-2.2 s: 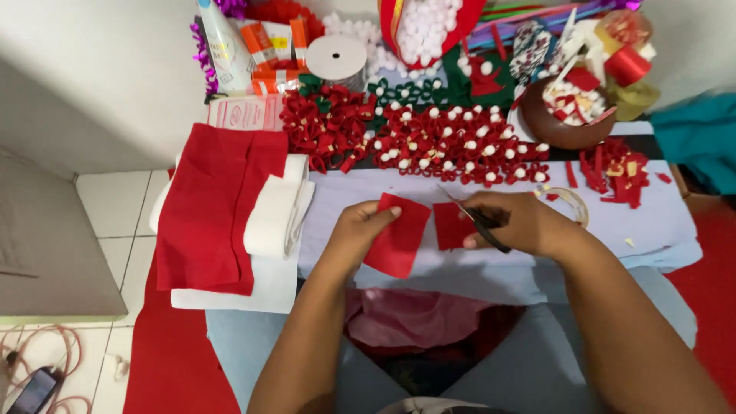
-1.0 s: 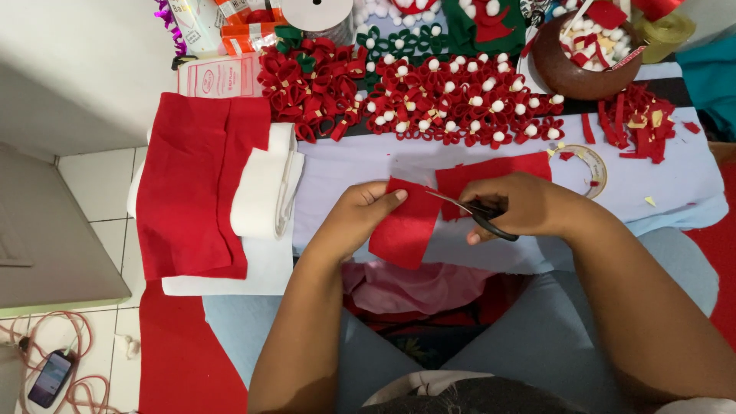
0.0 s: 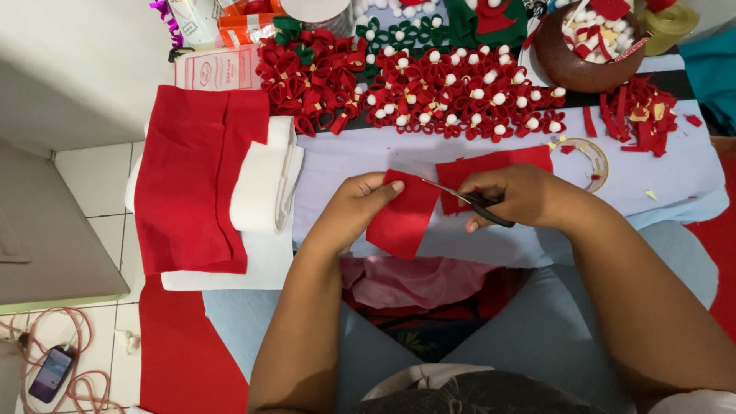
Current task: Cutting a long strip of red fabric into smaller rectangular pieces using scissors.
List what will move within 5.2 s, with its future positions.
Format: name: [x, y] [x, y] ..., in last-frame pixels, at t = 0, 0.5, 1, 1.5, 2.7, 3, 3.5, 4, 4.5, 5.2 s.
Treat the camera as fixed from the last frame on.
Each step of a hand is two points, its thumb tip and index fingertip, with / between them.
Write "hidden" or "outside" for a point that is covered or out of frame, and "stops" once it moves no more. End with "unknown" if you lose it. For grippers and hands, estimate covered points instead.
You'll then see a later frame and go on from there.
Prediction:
black-handled scissors: [469, 201] [471, 205] [468, 207] [465, 205] [467, 206] [462, 209] [459, 208] [461, 206] [464, 205] [505, 208]
small red fabric rectangle: [404, 214] [403, 214] [415, 224] [416, 223] [418, 224] [420, 225] [418, 225] [417, 226] [417, 227] [409, 198]
left hand: [400, 186]/[413, 182] [400, 186]/[411, 186] [418, 193]/[429, 196] [418, 194]/[430, 196] [415, 193]/[428, 199] [419, 197]/[433, 202] [418, 197]/[431, 205] [417, 198]/[431, 203] [415, 198]/[428, 206] [392, 164]/[400, 183]
right hand: [465, 227]/[461, 203] [464, 230]/[459, 205] [461, 234]/[455, 207] [460, 232]/[454, 207] [461, 234]/[453, 202] [455, 238]/[448, 206] [454, 235]/[443, 205] [453, 232]/[445, 204] [455, 230]/[452, 197] [484, 223]/[509, 237]

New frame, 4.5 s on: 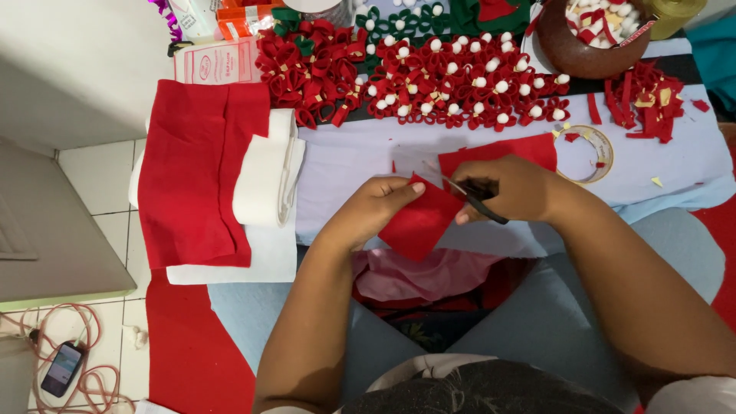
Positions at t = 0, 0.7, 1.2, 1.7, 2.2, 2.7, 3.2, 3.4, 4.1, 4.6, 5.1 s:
black-handled scissors: [467, 195] [509, 198] [508, 181] [480, 161] [500, 152] [504, 155] [498, 151] [500, 153] [492, 158] [501, 153] [498, 153]
small red fabric rectangle: [420, 217] [412, 189] [409, 192] [433, 211] [433, 172] [434, 173] [452, 172] [453, 172] [432, 167] [440, 168] [437, 173]
left hand: [418, 189]/[431, 196] [394, 154]/[402, 173] [406, 183]/[403, 139] [432, 220]/[424, 153] [414, 168]/[411, 147] [423, 169]/[429, 161] [444, 173]/[442, 166] [445, 183]/[436, 190] [411, 162]/[417, 166] [438, 179]/[427, 156] [427, 175]/[423, 174]
right hand: [458, 220]/[455, 188] [488, 212]/[513, 226] [493, 201]/[502, 205] [453, 180]/[466, 140] [456, 164]/[486, 131] [458, 166]/[486, 131] [457, 160]/[491, 133] [456, 157]/[493, 134] [451, 172]/[481, 137] [461, 158]/[493, 133] [455, 164]/[485, 134]

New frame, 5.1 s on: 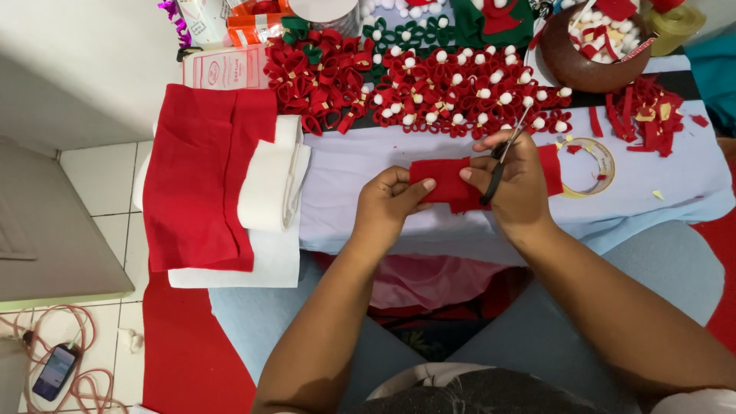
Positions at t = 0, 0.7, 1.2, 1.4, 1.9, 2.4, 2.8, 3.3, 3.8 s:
black-handled scissors: [501, 162] [492, 165] [475, 176] [478, 175] [483, 171] [478, 177] [481, 177] [506, 176] [521, 165]
small red fabric rectangle: [440, 181] [433, 184] [433, 180] [428, 177] [426, 177] [428, 179] [447, 193] [441, 187] [452, 188]
left hand: [430, 182]/[426, 181] [415, 167]/[421, 175] [415, 167]/[414, 164] [435, 182]/[415, 152] [428, 180]/[418, 160] [402, 159]/[422, 164] [440, 191]/[440, 171] [429, 181]/[429, 155] [428, 182]/[425, 150]
right hand: [458, 173]/[488, 144] [457, 176]/[482, 146] [444, 200]/[461, 165] [447, 196]/[466, 162] [448, 189]/[467, 155] [449, 192]/[467, 160] [450, 181]/[476, 155] [462, 182]/[492, 157] [480, 170]/[508, 148]

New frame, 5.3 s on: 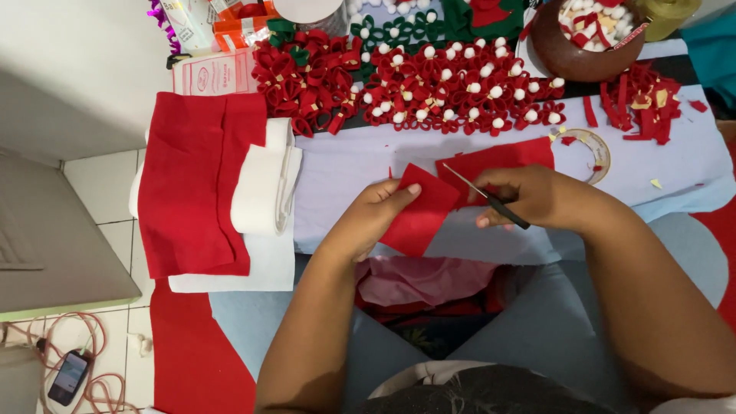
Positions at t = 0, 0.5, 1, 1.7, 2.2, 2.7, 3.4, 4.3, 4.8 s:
black-handled scissors: [486, 195] [481, 213] [477, 209] stops
left hand: [417, 185]/[420, 199] [424, 190]/[436, 199] stops
right hand: [475, 220]/[480, 210] [467, 242]/[462, 217] [464, 238]/[461, 216] [468, 236]/[466, 215] [464, 236]/[460, 214] [464, 228]/[459, 209] [464, 232]/[457, 208] [465, 236]/[466, 217] [465, 233]/[461, 212]

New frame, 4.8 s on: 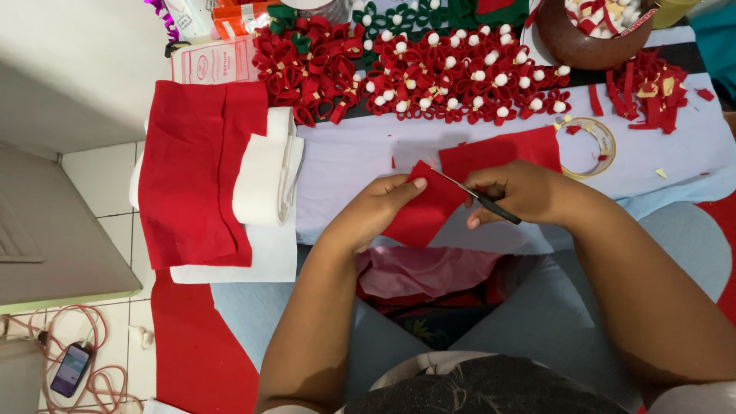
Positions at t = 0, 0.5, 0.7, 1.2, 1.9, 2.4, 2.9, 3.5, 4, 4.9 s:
black-handled scissors: [477, 197] [477, 196] [478, 199] [471, 199] [469, 197] [488, 178] [488, 193] [480, 196] [477, 195] [493, 191]
left hand: [425, 181]/[437, 188] [426, 181]/[440, 189] [427, 180]/[440, 189] [432, 191]/[443, 199] [430, 190]/[441, 199] [413, 173]/[424, 179] [425, 178]/[435, 180] [437, 184]/[446, 190] [437, 185]/[445, 191] [428, 183]/[436, 174]
right hand: [468, 222]/[465, 201] [467, 220]/[465, 202] [468, 223]/[470, 204] [456, 221]/[459, 205] [456, 216]/[445, 190] [468, 200]/[469, 180] [470, 217]/[468, 196] [469, 221]/[471, 206] [468, 218]/[466, 202] [478, 216]/[509, 201]

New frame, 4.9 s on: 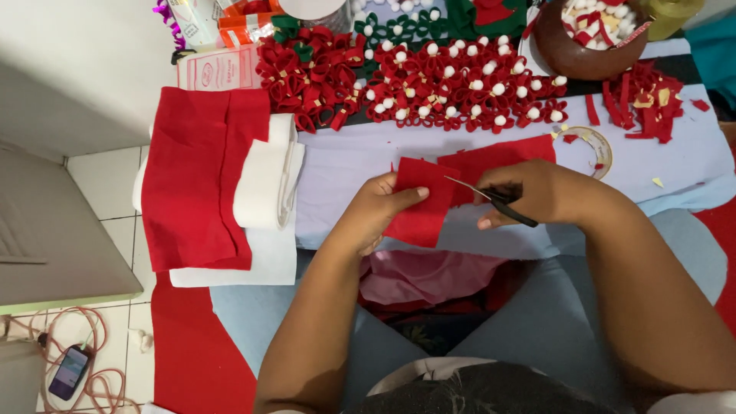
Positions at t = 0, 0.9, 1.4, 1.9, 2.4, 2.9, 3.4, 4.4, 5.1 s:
black-handled scissors: [490, 199] [482, 199] [481, 195] [475, 199] [469, 197] [470, 194] [470, 199] [464, 199] [459, 200]
left hand: [425, 191]/[433, 182] [426, 188]/[436, 187] [424, 187]/[434, 185] [433, 192]/[437, 196] [432, 191]/[439, 193] [415, 175]/[427, 180] [421, 189]/[434, 195] [422, 189]/[437, 196] [423, 192]/[435, 205]
right hand: [475, 224]/[506, 209] [474, 226]/[491, 214] [473, 223]/[499, 211] [466, 225]/[458, 196] [463, 221]/[454, 196] [465, 218]/[455, 187] [465, 225]/[461, 191] [458, 226]/[460, 192] [455, 225]/[455, 192]

